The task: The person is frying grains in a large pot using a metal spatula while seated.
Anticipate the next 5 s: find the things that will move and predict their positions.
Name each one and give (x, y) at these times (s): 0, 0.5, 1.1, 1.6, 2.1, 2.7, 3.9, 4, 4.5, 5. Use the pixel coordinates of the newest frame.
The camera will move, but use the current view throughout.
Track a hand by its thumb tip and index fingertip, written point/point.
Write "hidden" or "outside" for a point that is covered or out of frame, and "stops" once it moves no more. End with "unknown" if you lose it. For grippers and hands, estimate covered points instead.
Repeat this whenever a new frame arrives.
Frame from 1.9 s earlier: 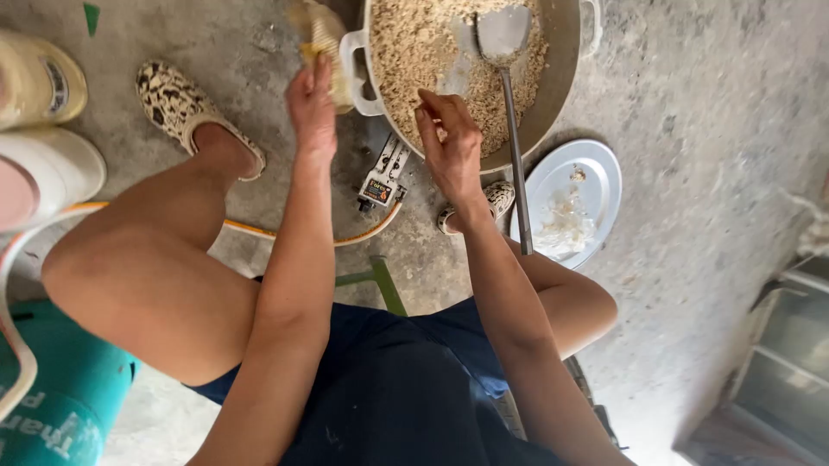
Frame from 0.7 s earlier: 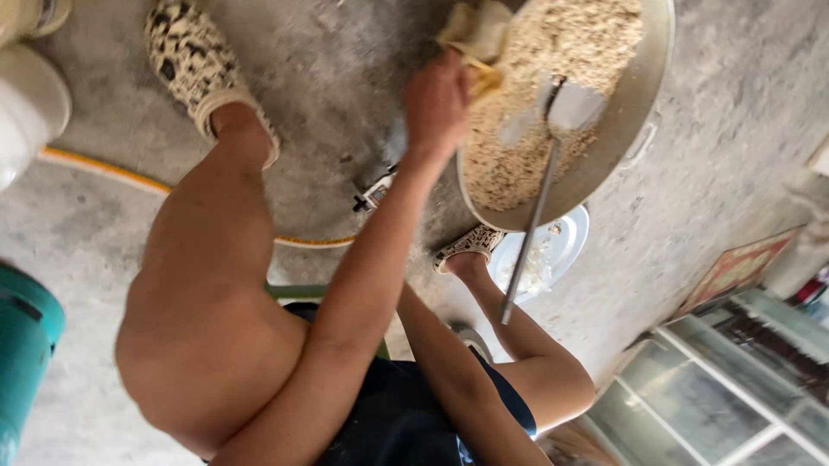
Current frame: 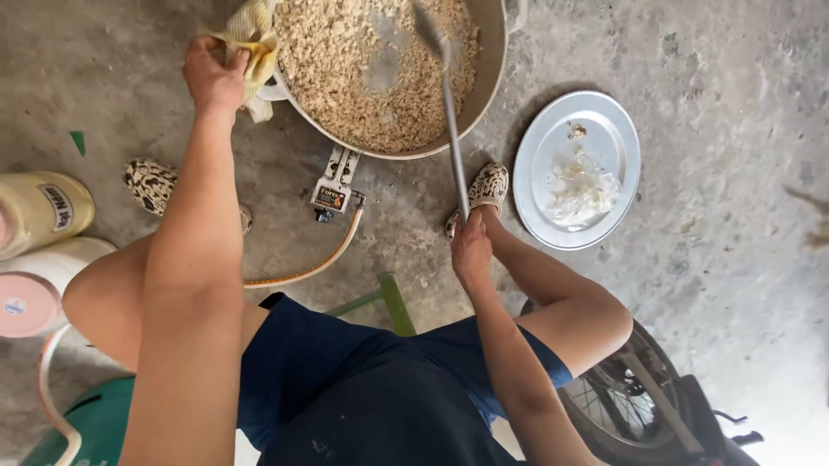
large metal pot of grains: (386, 54) (400, 70) (417, 85) (403, 83) (391, 47) (399, 61) (396, 51) (392, 42) (408, 29) (414, 30)
long metal spatula: (448, 101) (522, 113) (519, 130) (524, 123) (547, 125) (518, 150) (417, 84) stops
yellowish cloth glove used as a potholder: (251, 49) (279, 61) (280, 42) (285, 41) (319, 80) (341, 61) (333, 95) (326, 84) (326, 84) (330, 91)
black gas burner knob: (323, 216) (323, 216) (323, 216) (323, 216) (323, 216) (323, 216) (323, 216) (370, 227) (357, 230) (360, 231)
left hand: (245, 50)/(228, 44) (273, 64)/(267, 67) (272, 9)/(259, 5) (274, 15)/(265, 13) (309, 74)/(311, 64) (340, 52)/(339, 48) (328, 94)/(332, 95) (322, 94)/(322, 99) (318, 87)/(315, 100) (319, 90)/(315, 103)
right hand: (457, 218)/(473, 212) (519, 163)/(524, 186) (514, 158)/(516, 178) (528, 130)/(532, 150) (543, 154)/(545, 179) (507, 227)/(509, 253) (403, 168)/(375, 182) (395, 216)/(380, 221) (389, 234)/(383, 235) (391, 234)/(382, 235)

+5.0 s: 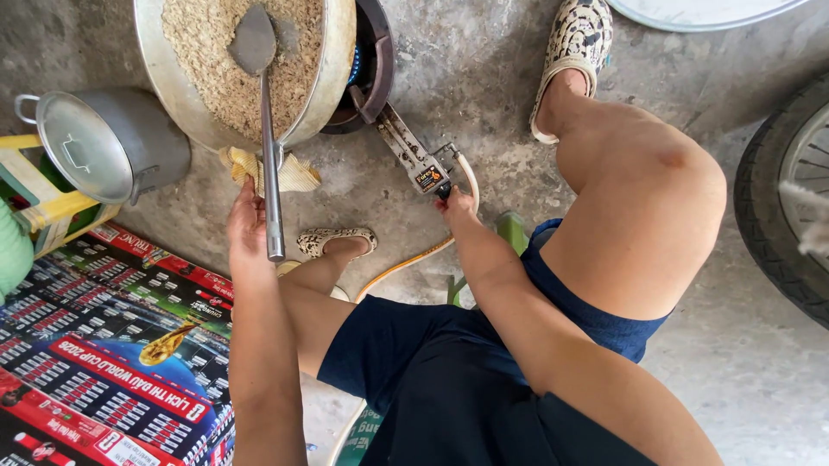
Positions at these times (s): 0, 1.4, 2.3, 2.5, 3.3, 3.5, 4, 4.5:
large metal pot of grains: (244, 62) (237, 43) (199, 94) (203, 97) (218, 140) (214, 138) (224, 118) (168, 120)
long metal spatula: (267, 116) (267, 116) (287, 100) (290, 114) (370, 138) (352, 164) (314, 150) (354, 151)
yellowish cloth glove used as a potholder: (256, 168) (249, 157) (300, 159) (317, 161) (321, 163) (319, 162) (334, 171) (278, 149)
black gas burner knob: (443, 190) (440, 185) (447, 151) stops
left hand: (248, 177)/(257, 187) (239, 165)/(245, 177) (303, 162)/(297, 154) (319, 164)/(313, 156) (328, 162)/(321, 157) (324, 162)/(317, 157) (339, 174)/(328, 168) (277, 149)/(267, 144)
right hand: (455, 183)/(448, 189) (458, 178)/(451, 186) (334, 161)/(353, 157) (366, 182)/(343, 151) (392, 167)/(430, 188) (384, 198)/(422, 217) (392, 214)/(432, 228) (433, 222)/(475, 240)

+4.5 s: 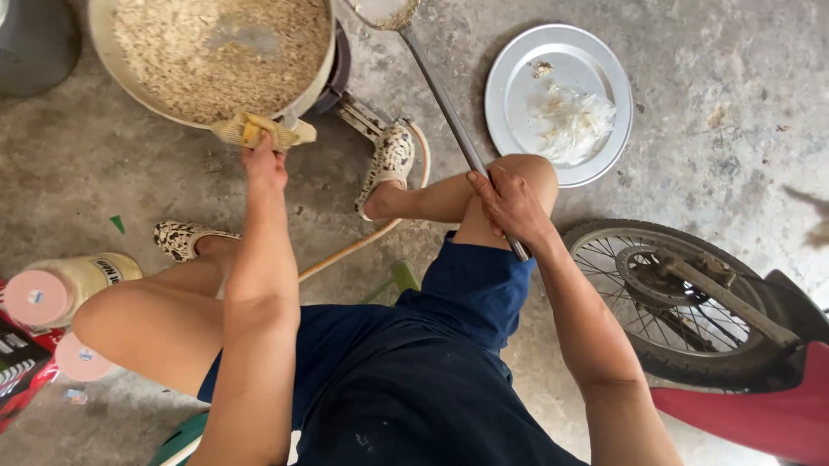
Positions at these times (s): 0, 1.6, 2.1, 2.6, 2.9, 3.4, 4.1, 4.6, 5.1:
large metal pot of grains: (214, 47) (245, 42) (238, 58) (238, 58) (238, 58) (238, 58) (238, 58) (255, 78) (227, 95)
long metal spatula: (443, 101) hidden outside (330, 139) (311, 73) (310, 6) (275, 42) (367, 123) (315, 136)
yellowish cloth glove used as a potholder: (262, 131) (213, 159) (203, 158) (185, 196) (178, 193) (198, 183) (192, 149) (207, 151) (219, 193)
left hand: (263, 129)/(251, 123) (207, 159)/(204, 150) (203, 156)/(202, 161) (175, 202)/(171, 203) (173, 205)/(168, 205) (189, 196)/(181, 199) (195, 150)/(200, 149) (210, 147)/(217, 145) (222, 189)/(230, 181)

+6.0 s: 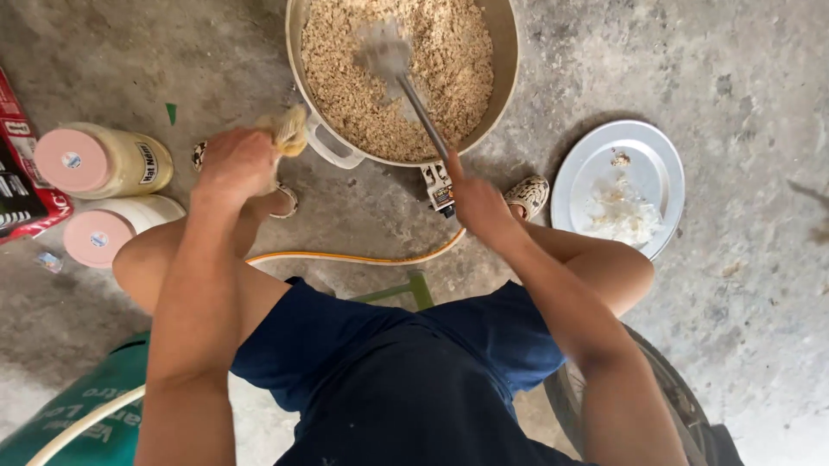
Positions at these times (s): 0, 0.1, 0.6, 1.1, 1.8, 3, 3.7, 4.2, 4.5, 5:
long metal spatula: (417, 106) (427, 155) (421, 136) (456, 140) (435, 130) (441, 56) (446, 65) (471, 142) (450, 59) (471, 35)
yellowish cloth glove used as a potholder: (285, 133) (292, 133) (295, 103) (298, 106) (297, 110) (299, 114) (290, 115) (292, 110) stops
left hand: (275, 154)/(267, 156) (277, 146)/(271, 147) (280, 125)/(268, 126) (284, 128)/(272, 127) (289, 124)/(268, 128) (277, 135)/(270, 130) (270, 135)/(264, 130) (269, 133)/(264, 128) (274, 135)/(268, 128) (267, 128)/(267, 128)
right hand: (466, 198)/(460, 152) (478, 234)/(470, 190) (460, 231)/(461, 189) (482, 230)/(487, 188) (463, 212)/(468, 170) (484, 118)/(480, 89) (518, 107)/(501, 73) (535, 216)/(522, 172) (501, 146)/(497, 101) (528, 91)/(519, 58)

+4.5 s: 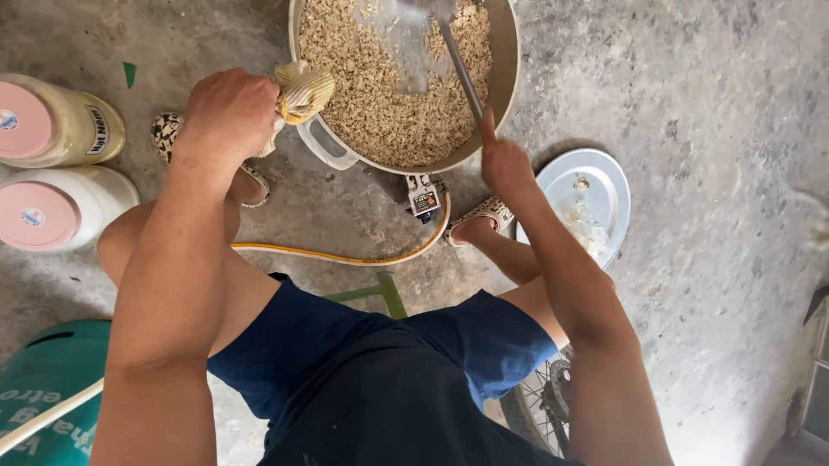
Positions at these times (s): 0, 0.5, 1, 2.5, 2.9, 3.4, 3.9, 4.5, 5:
large metal pot of grains: (404, 67) (404, 67) (404, 67) (404, 67) (404, 67) (415, 82) stops
long metal spatula: (460, 67) (486, 49) (525, 32) (498, 147) (551, 59) (507, 177) (423, 168) (512, 201) (406, 109)
yellowish cloth glove used as a potholder: (299, 95) (302, 93) (306, 93) (307, 100) (282, 116) (302, 136) (299, 132) (286, 131) (300, 129)
left hand: (270, 117)/(264, 107) (263, 107)/(262, 107) (262, 109)/(263, 107) (264, 114)/(256, 115) (274, 150)/(263, 145) (310, 146)/(313, 142) (307, 141)/(310, 139) (288, 132)/(294, 132) (301, 137)/(307, 131)
right hand: (494, 162)/(498, 119) (531, 116)/(528, 83) (566, 82)/(566, 44) (545, 203)/(541, 164) (598, 84)/(610, 78) (548, 193)/(551, 199) (445, 195)/(436, 204) (537, 228)/(530, 232) (417, 147)/(412, 152)

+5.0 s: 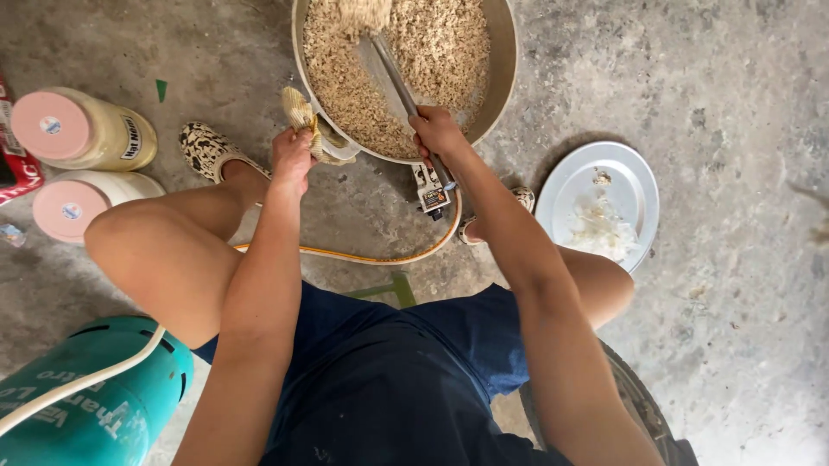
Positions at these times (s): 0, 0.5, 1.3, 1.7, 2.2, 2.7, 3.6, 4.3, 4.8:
long metal spatula: (399, 88) (456, 134) (370, 125) (403, 113) (373, 134) (415, 71) (456, 102) (443, 118) (444, 131)
right hand: (412, 122)/(409, 130) (504, 179)/(500, 166) (372, 154)/(371, 161) (431, 160)/(417, 159) (391, 177)/(389, 177) (435, 109)/(414, 103) (462, 148)/(466, 124) (478, 192)/(475, 160) (492, 209)/(483, 168)

